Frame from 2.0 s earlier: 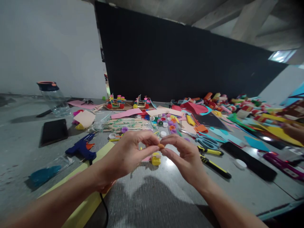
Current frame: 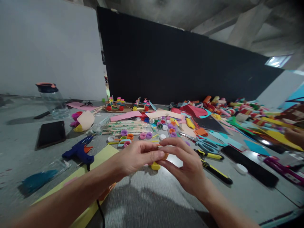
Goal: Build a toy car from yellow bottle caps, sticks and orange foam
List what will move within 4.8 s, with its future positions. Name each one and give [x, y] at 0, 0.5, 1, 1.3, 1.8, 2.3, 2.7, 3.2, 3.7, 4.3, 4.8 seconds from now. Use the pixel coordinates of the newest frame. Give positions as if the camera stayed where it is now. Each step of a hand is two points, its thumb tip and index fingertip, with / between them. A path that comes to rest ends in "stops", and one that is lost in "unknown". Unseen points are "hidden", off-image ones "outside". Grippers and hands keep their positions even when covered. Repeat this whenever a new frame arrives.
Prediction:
left hand: [167, 154]/[166, 158] [167, 148]/[167, 161] [168, 155]/[164, 165] [169, 155]/[168, 164] [167, 147]/[169, 158] [168, 155]/[167, 164] [169, 158]/[170, 162] [167, 155]/[162, 164] [166, 149]/[169, 152] [168, 148]/[169, 152] [166, 148]/[166, 155]
right hand: [159, 160]/[158, 151] [160, 161]/[159, 153] [159, 162]/[158, 152] [159, 162]/[158, 153] [161, 161]/[159, 151] [160, 162]/[158, 151] [159, 169]/[158, 148] [163, 165]/[159, 148] [162, 163]/[159, 141] [159, 158]/[159, 140] [160, 156]/[160, 143]

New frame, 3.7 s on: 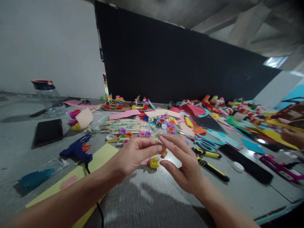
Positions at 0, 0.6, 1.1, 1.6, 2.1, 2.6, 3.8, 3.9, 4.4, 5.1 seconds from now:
orange foam clay piece: [163, 153] [163, 153] [163, 151] [161, 148] [153, 156] [152, 156] [152, 158] stops
left hand: [165, 147]/[168, 151] [167, 146]/[168, 150] [165, 146]/[165, 153] [152, 155]/[152, 142] [149, 162]/[149, 154] [149, 160]/[149, 154] [150, 163]/[149, 152] [150, 164]/[150, 152] stops
right hand: [161, 161]/[158, 139] [158, 157]/[158, 138] [159, 155]/[159, 142] [158, 152]/[156, 146] [151, 159]/[150, 153] [149, 159]/[148, 155] [158, 165]/[151, 155] [158, 165]/[151, 157] [157, 168]/[151, 155] [157, 169]/[151, 158]

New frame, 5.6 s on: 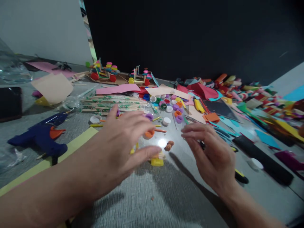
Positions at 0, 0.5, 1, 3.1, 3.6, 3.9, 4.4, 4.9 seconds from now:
orange foam clay piece: [168, 148] [169, 148] [179, 137] hidden hidden hidden hidden hidden
left hand: [159, 150]/[156, 133] [157, 130]/[147, 147] [177, 132]/[175, 119] unknown
right hand: [187, 139]/[181, 139] [170, 147]/[165, 149] [179, 138]/[178, 136] unknown

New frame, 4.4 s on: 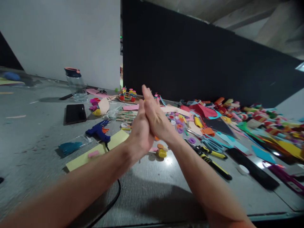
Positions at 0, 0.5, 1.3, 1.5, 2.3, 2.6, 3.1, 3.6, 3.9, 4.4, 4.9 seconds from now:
left hand: [143, 99]/[150, 88] [141, 101]/[157, 97] [164, 124]/[167, 120] [166, 122]/[169, 124] [172, 121]/[173, 128] [172, 125]/[173, 130] [171, 127]/[171, 129] [168, 127]/[169, 131] [167, 127]/[167, 132] [173, 128]/[172, 129] [171, 127]/[171, 127]
right hand: [147, 103]/[142, 90] [144, 111]/[143, 99] [165, 126]/[160, 121] [166, 128]/[163, 126] [169, 128]/[166, 125] [167, 131]/[165, 125] [169, 127]/[168, 128] [169, 129]/[165, 121] [171, 129]/[165, 125] [171, 128]/[172, 131] [172, 127]/[172, 132]

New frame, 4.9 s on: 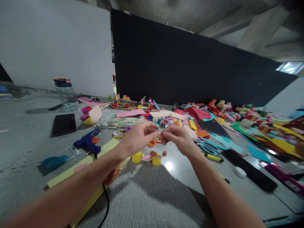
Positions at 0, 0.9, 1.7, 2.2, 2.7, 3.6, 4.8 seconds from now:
left hand: [161, 133]/[162, 132] [159, 139]/[160, 141] [157, 138]/[156, 144] [158, 139]/[157, 145] [157, 137]/[156, 143] [158, 140]/[158, 144] [159, 136]/[159, 141]
right hand: [162, 133]/[164, 137] [159, 134]/[160, 140] [157, 136]/[160, 143] [156, 138]/[159, 144] [157, 137]/[159, 145] [157, 139]/[159, 146] [156, 140]/[153, 135]

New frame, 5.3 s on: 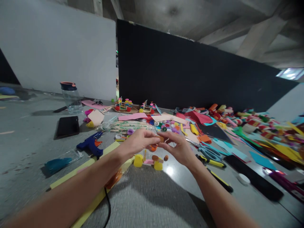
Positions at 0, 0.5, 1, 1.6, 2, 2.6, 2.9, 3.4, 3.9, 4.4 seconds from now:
orange foam clay piece: [161, 139] [161, 133] [161, 135] [161, 137] [162, 140] [169, 158] [165, 158] stops
left hand: [163, 139]/[162, 143] [163, 134]/[162, 138] [161, 133]/[161, 138] [161, 136]/[162, 139] [161, 137]/[163, 141] [156, 167]/[161, 153] [158, 166]/[160, 157] [162, 164]/[161, 159] [165, 160]/[161, 160] [166, 158]/[162, 160]
right hand: [158, 143]/[155, 135] [159, 143]/[157, 123] [163, 134]/[163, 139] [162, 136]/[162, 140] [161, 137]/[163, 143] [170, 156]/[175, 166] [166, 154]/[171, 164] [165, 154]/[171, 164] [163, 155]/[170, 166] [168, 156]/[167, 160]

